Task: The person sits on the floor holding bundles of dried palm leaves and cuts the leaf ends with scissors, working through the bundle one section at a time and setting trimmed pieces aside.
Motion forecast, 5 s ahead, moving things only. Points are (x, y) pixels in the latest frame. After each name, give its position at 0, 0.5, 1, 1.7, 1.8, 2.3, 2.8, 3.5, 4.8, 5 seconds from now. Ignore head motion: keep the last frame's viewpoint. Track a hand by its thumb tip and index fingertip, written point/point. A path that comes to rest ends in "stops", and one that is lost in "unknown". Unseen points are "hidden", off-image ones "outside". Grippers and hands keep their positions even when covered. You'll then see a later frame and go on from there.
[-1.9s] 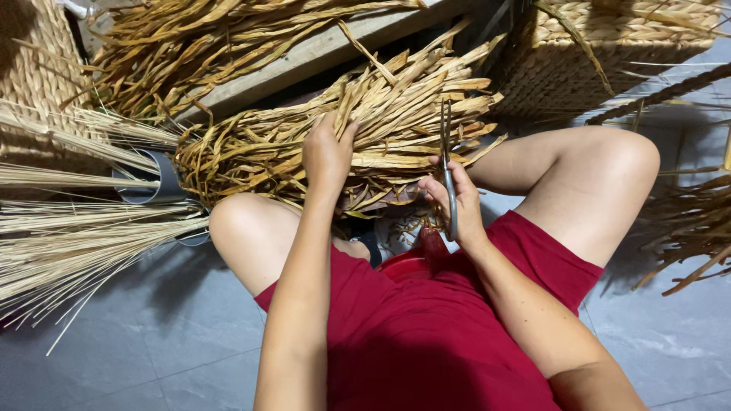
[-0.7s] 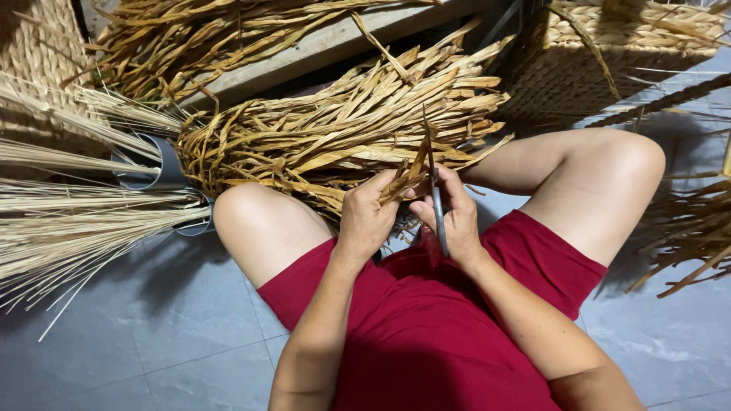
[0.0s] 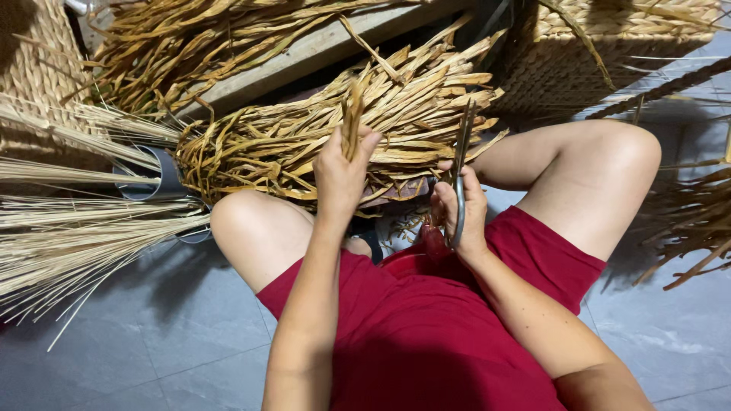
metal scissors: (458, 171) (456, 168) (450, 160) (427, 172) (427, 171) (443, 176) (457, 174) (457, 169) (454, 177) (462, 174)
small bunch of dried palm leaves: (352, 123) (369, 100) (338, 152) (360, 174) (362, 176) (377, 182) (364, 126) (389, 114) (422, 181) (395, 141)
left hand: (374, 140)/(369, 139) (378, 118)/(364, 105) (359, 169)/(352, 165) (374, 180)/(370, 170) (374, 184)/(372, 175) (385, 191)/(382, 183) (371, 136)/(370, 120) (394, 130)/(380, 119) (403, 192)/(410, 176) (392, 156)/(390, 149)
right hand: (439, 186)/(442, 170) (439, 177)/(440, 165) (428, 171)/(434, 150) (405, 190)/(416, 153) (405, 191)/(417, 154) (420, 192)/(428, 173) (437, 183)/(440, 169) (438, 178)/(442, 167) (433, 187)/(441, 172) (442, 184)/(446, 171)

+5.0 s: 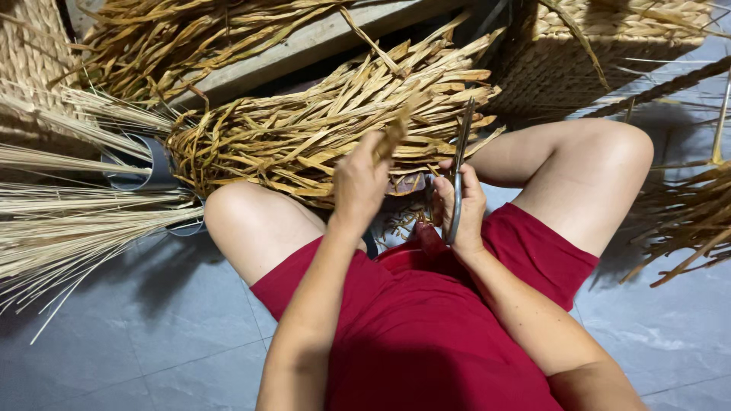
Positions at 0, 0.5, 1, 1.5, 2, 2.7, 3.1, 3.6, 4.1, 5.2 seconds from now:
metal scissors: (458, 171) (455, 169) (447, 170) (431, 170) (425, 175) (438, 174) (432, 177) (443, 174) stops
small bunch of dried palm leaves: (392, 137) (384, 101) (356, 127) (394, 158) (386, 163) (383, 161) (379, 160) (383, 109) (369, 123) (372, 138)
left hand: (388, 152)/(387, 145) (390, 117)/(375, 107) (371, 141)/(366, 137) (392, 166)/(385, 151) (399, 170)/(391, 163) (394, 169)/(395, 165) (389, 167)/(389, 165) (393, 129)/(377, 115) (383, 138)/(374, 129) (384, 151)/(373, 146)
right hand: (437, 181)/(442, 168) (436, 176)/(439, 166) (426, 180)/(434, 160) (410, 186)/(423, 161) (403, 191)/(419, 161) (417, 188)/(424, 173) (412, 191)/(421, 171) (425, 180)/(429, 167) (421, 184)/(428, 167) (421, 187)/(427, 171)

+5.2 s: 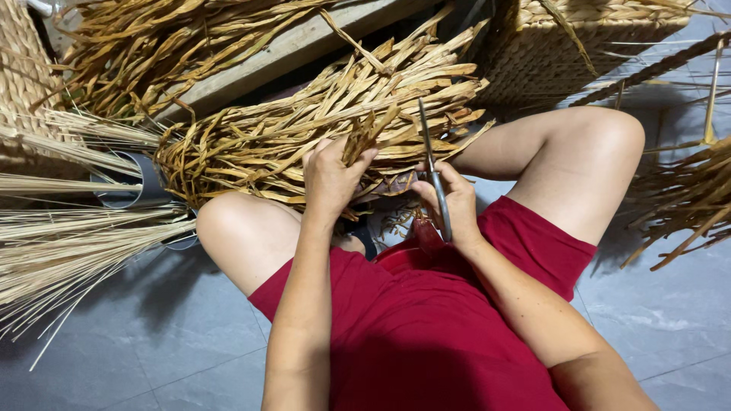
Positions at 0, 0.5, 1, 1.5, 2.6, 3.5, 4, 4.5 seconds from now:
metal scissors: (432, 170) (457, 160) (439, 169) (433, 169) (438, 169) (431, 168) (416, 170) (384, 158)
small bunch of dried palm leaves: (362, 139) (389, 120) (361, 136) (385, 145) (346, 97) (345, 136) (335, 155) (343, 160)
left hand: (375, 151)/(364, 146) (389, 145)/(378, 128) (373, 150)/(371, 145) (389, 163)/(384, 149) (355, 119)/(347, 120) (356, 150)/(345, 147) (353, 164)/(356, 156) (358, 169)/(364, 173)
right hand: (415, 184)/(421, 168) (439, 163)/(441, 154) (420, 177)/(425, 159) (414, 185)/(424, 164) (421, 178)/(423, 166) (412, 184)/(421, 161) (396, 190)/(407, 156) (366, 181)/(388, 147)

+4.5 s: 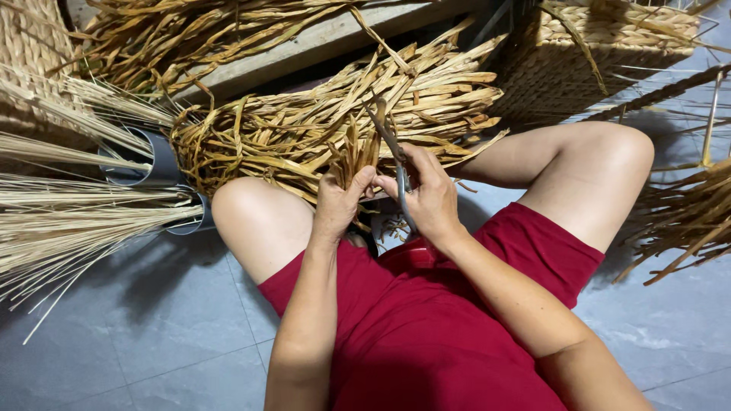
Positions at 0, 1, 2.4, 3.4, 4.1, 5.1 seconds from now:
metal scissors: (397, 158) (409, 157) (438, 173) (440, 174) (443, 179) (444, 173)
small bunch of dried palm leaves: (354, 158) (376, 163) (381, 103) (396, 141) (397, 144) (359, 90)
left hand: (369, 168)/(373, 173) (385, 174)/(372, 168) (382, 127)/(370, 107) (393, 166)/(389, 143) (393, 164)/(392, 142) (357, 121)/(343, 100)
right hand: (378, 180)/(401, 147) (387, 177)/(413, 145) (421, 183)/(426, 172) (426, 192)/(431, 170) (426, 197)/(435, 170) (433, 187)/(433, 175)

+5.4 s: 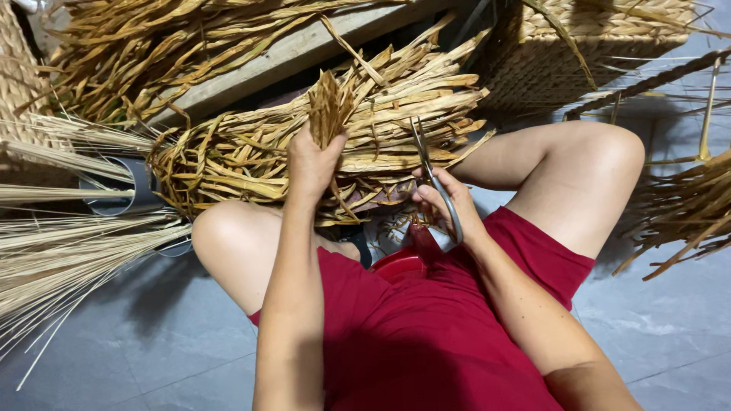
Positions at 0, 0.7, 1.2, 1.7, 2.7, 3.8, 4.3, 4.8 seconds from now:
metal scissors: (429, 172) (427, 181) (438, 174) (450, 170) (431, 175) (423, 178) stops
small bunch of dried palm leaves: (329, 111) (380, 154) (380, 152) (359, 126) (277, 127) (384, 131) (352, 132) (346, 134)
left hand: (344, 136)/(335, 128) (365, 171)/(363, 136) (371, 173)/(364, 154) (362, 152)/(352, 143) (308, 138)/(303, 131) (380, 154)/(374, 136) (365, 154)/(355, 145) (365, 152)/(356, 144)
right hand: (422, 188)/(418, 174) (411, 199)/(420, 174) (422, 197)/(430, 166) (431, 186)/(434, 169) (419, 193)/(419, 176) (408, 194)/(417, 168) (410, 189)/(418, 168) (408, 195)/(421, 165)

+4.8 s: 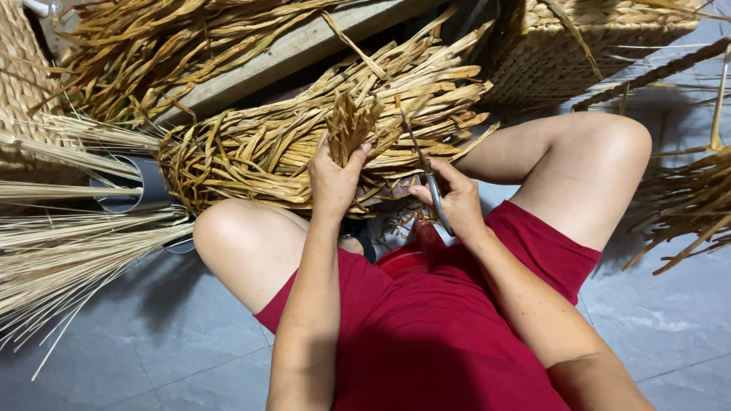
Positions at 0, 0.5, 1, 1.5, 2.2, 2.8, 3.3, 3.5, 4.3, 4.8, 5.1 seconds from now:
metal scissors: (426, 169) (431, 167) (395, 158) (395, 164) (464, 159) (453, 170) (452, 174) (455, 170) (421, 158) (426, 160) (449, 164)
small bunch of dried palm leaves: (349, 130) (360, 131) (345, 131) (356, 134) (386, 121) (380, 113) (375, 120) (374, 125) (373, 131) (382, 134) (306, 110)
left hand: (369, 148)/(359, 140) (374, 149)/(376, 144) (368, 148)/(368, 145) (376, 154)/(377, 150) (393, 154)/(384, 142) (384, 138)/(373, 131) (380, 146)/(371, 133) (379, 150)/(370, 133) (383, 151)/(383, 146) (390, 153)/(389, 152) (342, 128)/(337, 130)
right hand: (412, 191)/(425, 161) (413, 188)/(420, 163) (377, 183)/(392, 152) (375, 180)/(388, 156) (446, 166)/(444, 162) (439, 177)/(439, 171) (433, 182)/(442, 168) (433, 181)/(442, 164) (397, 174)/(415, 144) (403, 173)/(416, 152) (425, 173)/(434, 159)

